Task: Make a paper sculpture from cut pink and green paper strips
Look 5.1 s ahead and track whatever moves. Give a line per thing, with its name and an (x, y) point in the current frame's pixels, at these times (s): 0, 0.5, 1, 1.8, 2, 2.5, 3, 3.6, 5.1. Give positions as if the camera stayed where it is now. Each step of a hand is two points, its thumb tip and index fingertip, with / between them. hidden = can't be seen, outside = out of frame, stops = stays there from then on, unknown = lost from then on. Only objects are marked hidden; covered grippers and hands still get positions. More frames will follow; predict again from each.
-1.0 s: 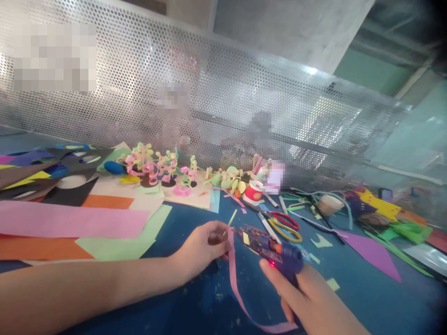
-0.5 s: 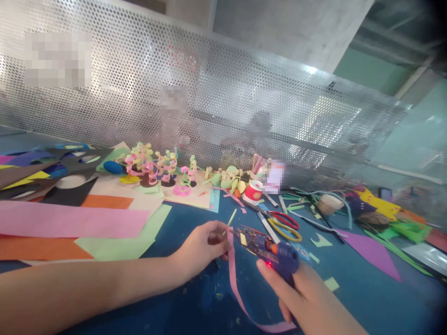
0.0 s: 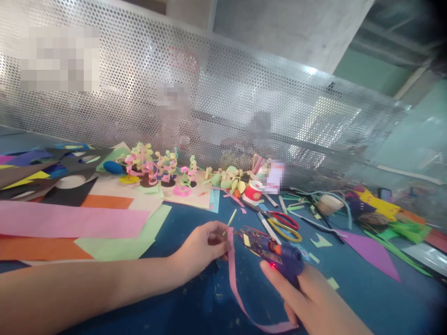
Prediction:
blue hot glue gun: (275, 252) (329, 256) (340, 265) (353, 277) stops
long narrow pink paper strip: (239, 298) (240, 301) (245, 309) (273, 265) (278, 273) (237, 260) (232, 263) (234, 263) (229, 261)
green paper stem on brown disc base: (227, 228) (227, 228) (227, 228) (227, 228) (225, 231) (191, 216) (191, 218) (192, 218) (187, 215)
left hand: (235, 242)/(232, 238) (232, 241)/(230, 235) (235, 240)/(231, 241) (228, 221)/(228, 218) (234, 221)/(233, 222) (200, 208)/(204, 209) (200, 210)/(200, 204) (199, 210)/(199, 205) (195, 206)/(197, 203)
right hand: (265, 265)/(268, 284) (302, 273)/(300, 286) unknown

